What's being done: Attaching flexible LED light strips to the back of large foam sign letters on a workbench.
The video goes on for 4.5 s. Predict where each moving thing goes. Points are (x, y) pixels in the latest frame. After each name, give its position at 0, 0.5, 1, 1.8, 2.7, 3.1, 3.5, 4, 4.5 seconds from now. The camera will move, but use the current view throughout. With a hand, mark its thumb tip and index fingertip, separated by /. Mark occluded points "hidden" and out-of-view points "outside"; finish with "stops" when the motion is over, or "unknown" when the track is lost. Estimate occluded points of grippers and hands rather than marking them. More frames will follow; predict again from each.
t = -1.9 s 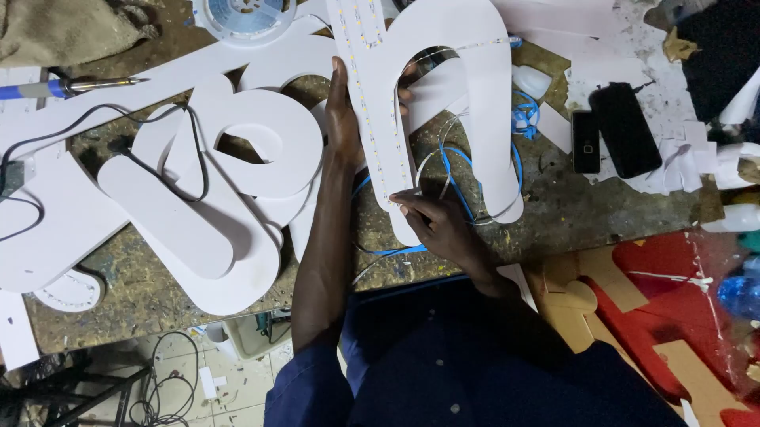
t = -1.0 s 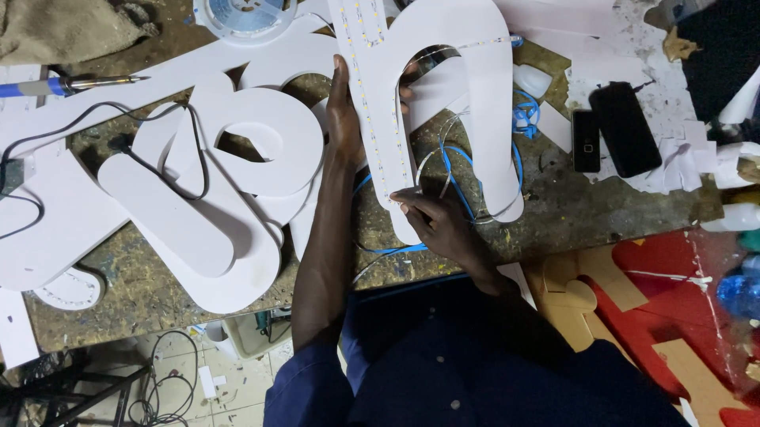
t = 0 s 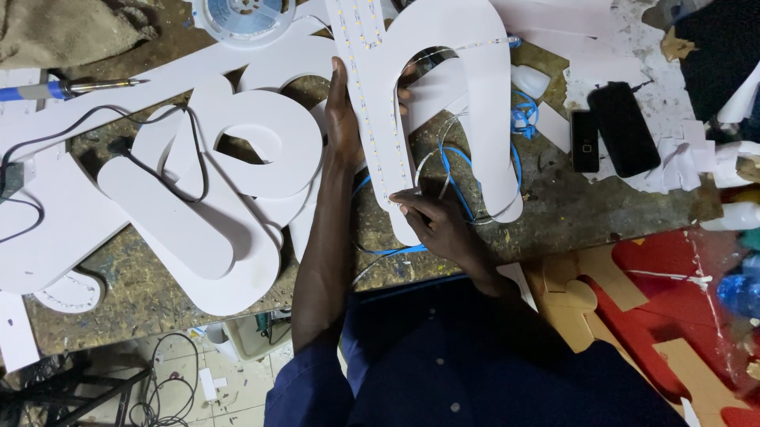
left hand: (335, 60)/(397, 50) (336, 60)/(402, 59) (334, 59)/(400, 54) (336, 60)/(398, 52) (339, 59)/(399, 57) (344, 61)/(390, 43) (342, 64)/(390, 54) (337, 60)/(406, 61) (340, 59)/(412, 71)
right hand: (405, 212)/(392, 198) (404, 212)/(392, 199) (409, 213)/(403, 187) (409, 215)/(399, 188) (391, 167)/(383, 109) (390, 134)/(384, 68) (419, 117)/(437, 138) (405, 124)/(412, 139) (406, 124)/(415, 143)

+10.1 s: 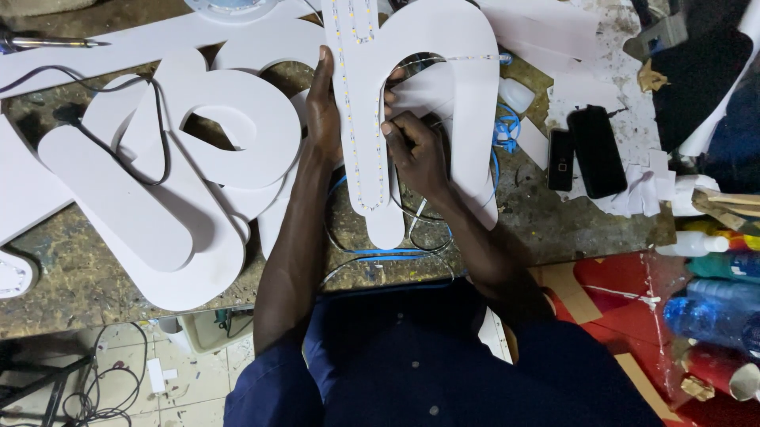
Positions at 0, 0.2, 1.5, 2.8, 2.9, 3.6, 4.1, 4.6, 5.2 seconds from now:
white foam letter h: (378, 59) (377, 59) (378, 59) (409, 81) (410, 80) (382, 74) (387, 77) (366, 70) (365, 79)
flexible white LED strip: (351, 111) (351, 111) (351, 111) (387, 103) (387, 97) (376, 43) (396, 112) (409, 113) (427, 115)
left hand: (321, 49)/(398, 64) (318, 48)/(403, 72) (323, 48)/(396, 64) (372, 70)/(426, 87) (371, 69)/(426, 78) (345, 64)/(398, 79) (346, 68)/(399, 95) (331, 54)/(371, 74) (350, 96)/(335, 63)
right hand: (386, 126)/(396, 144) (386, 126)/(393, 143) (386, 127)/(396, 144) outside outside outside outside unknown

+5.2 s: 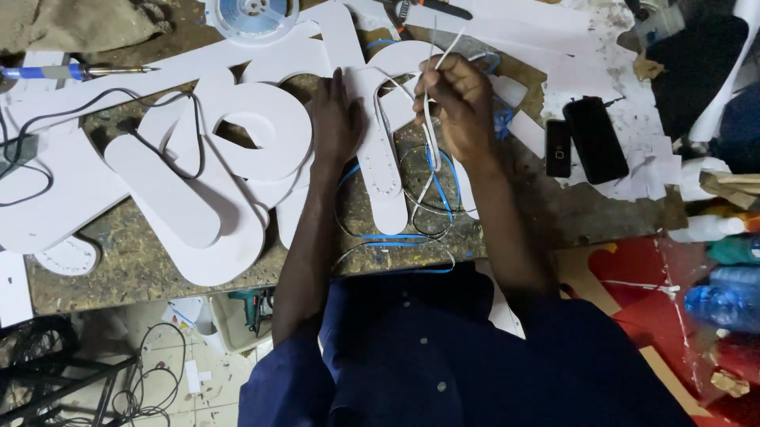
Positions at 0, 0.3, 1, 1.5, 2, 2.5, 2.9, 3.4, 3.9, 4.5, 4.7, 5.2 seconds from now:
white foam letter h: (368, 85) (370, 89) (371, 85) (385, 92) (379, 105) (379, 105) (379, 105) (379, 105) (379, 105) (379, 105) (377, 112) (388, 113)
flexible white LED strip: (416, 107) (407, 92) (369, 125) (338, 115) (315, 110) (337, 117) (350, 117) (385, 190) (429, 146) (506, 83) (506, 144) (446, 106)
left hand: (357, 102)/(342, 74) (350, 100)/(351, 91) (332, 74)/(326, 81) (213, 76)/(201, 77) (162, 87)/(152, 85) (168, 80)/(144, 73) (142, 77)/(139, 62) (241, 99)/(227, 84) (421, 179)/(416, 151) (481, 103)/(479, 49) (439, 192)/(413, 144) (382, 215)/(381, 173)
right hand: (427, 77)/(429, 75) (444, 84)/(460, 49) (373, 182)/(365, 161) (400, 134)/(404, 132) (402, 104)/(406, 111) (533, 110)/(532, 127) (621, 110)/(621, 121) (664, 93)/(671, 95) (453, 107)/(428, 105) (664, 39)/(647, 51) outside/(667, 20) (579, 57)/(548, 51)

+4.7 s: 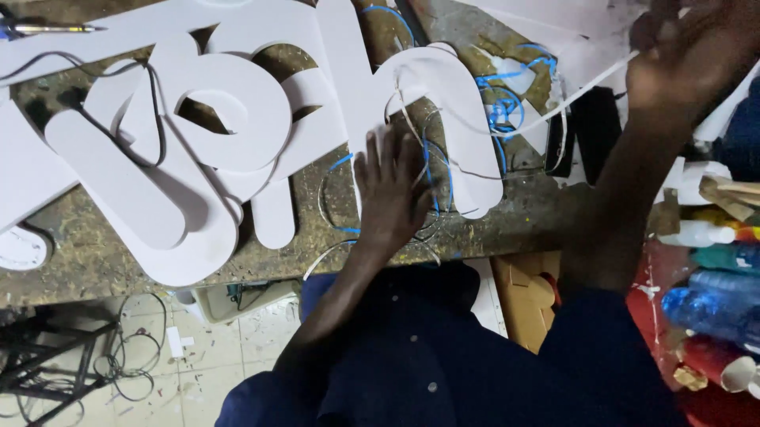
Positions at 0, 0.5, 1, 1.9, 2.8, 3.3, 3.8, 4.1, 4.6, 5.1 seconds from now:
white foam letter h: (370, 91) (383, 89) (378, 103) (378, 103) (378, 103) (375, 105) (374, 105) (375, 103) (383, 99) (394, 90)
flexible white LED strip: (511, 130) (450, 88) (414, 112) (416, 127) (411, 131) (417, 131) (417, 130) (418, 128) (419, 104) (391, 107)
left hand: (435, 183)/(410, 129) (372, 206)/(372, 161) (350, 191)/(352, 182) (313, 227)/(316, 240) (294, 231)/(291, 227) (323, 202)/(313, 191) (321, 205)/(313, 190) (324, 205)/(313, 190) (323, 207)/(316, 181) (331, 210)/(327, 179)
right hand: outside/(712, 2) (611, 45)/(574, 33) (378, 171)/(379, 175) (335, 184)/(364, 176) (329, 194)/(349, 185) (332, 195)/(352, 186) (335, 199)/(350, 188) (333, 200)/(348, 189) (350, 169)/(351, 162) (366, 126)/(375, 126)

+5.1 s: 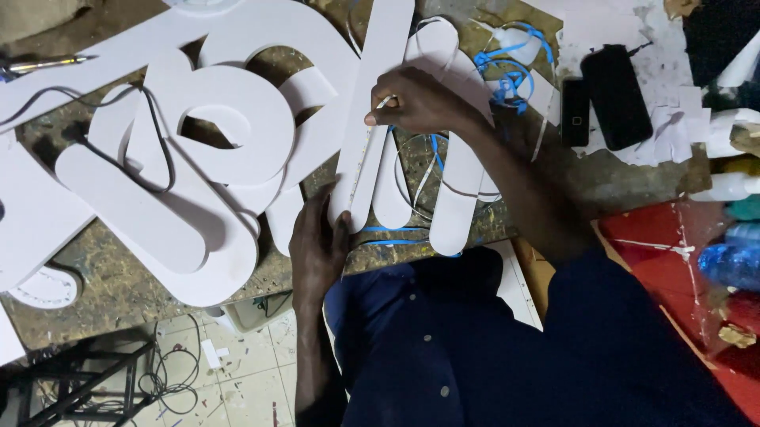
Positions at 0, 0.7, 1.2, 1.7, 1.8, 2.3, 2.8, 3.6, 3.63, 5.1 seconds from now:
white foam letter h: (389, 81) (397, 98) (393, 96) stops
flexible white LED strip: (389, 100) (383, 111) (384, 114) (383, 112) (384, 112) (383, 121) (384, 124) (382, 126) (382, 126) (389, 138)
left hand: (342, 214)/(333, 183) (386, 218)/(361, 185) (376, 219)/(359, 180) (377, 219)/(364, 182) (377, 219)/(363, 181) (376, 219)/(362, 179) (376, 219)/(361, 178) (375, 220)/(360, 180) (375, 220)/(359, 180) (394, 205)/(386, 174)
right hand: (366, 123)/(375, 122) (377, 122)/(379, 123) (374, 118)/(385, 115) (374, 115)/(387, 114) (374, 115)/(386, 114) (372, 115)/(385, 114) (373, 115)/(388, 113) (369, 115)/(388, 112) (369, 115)/(388, 113) (377, 131)/(388, 124)

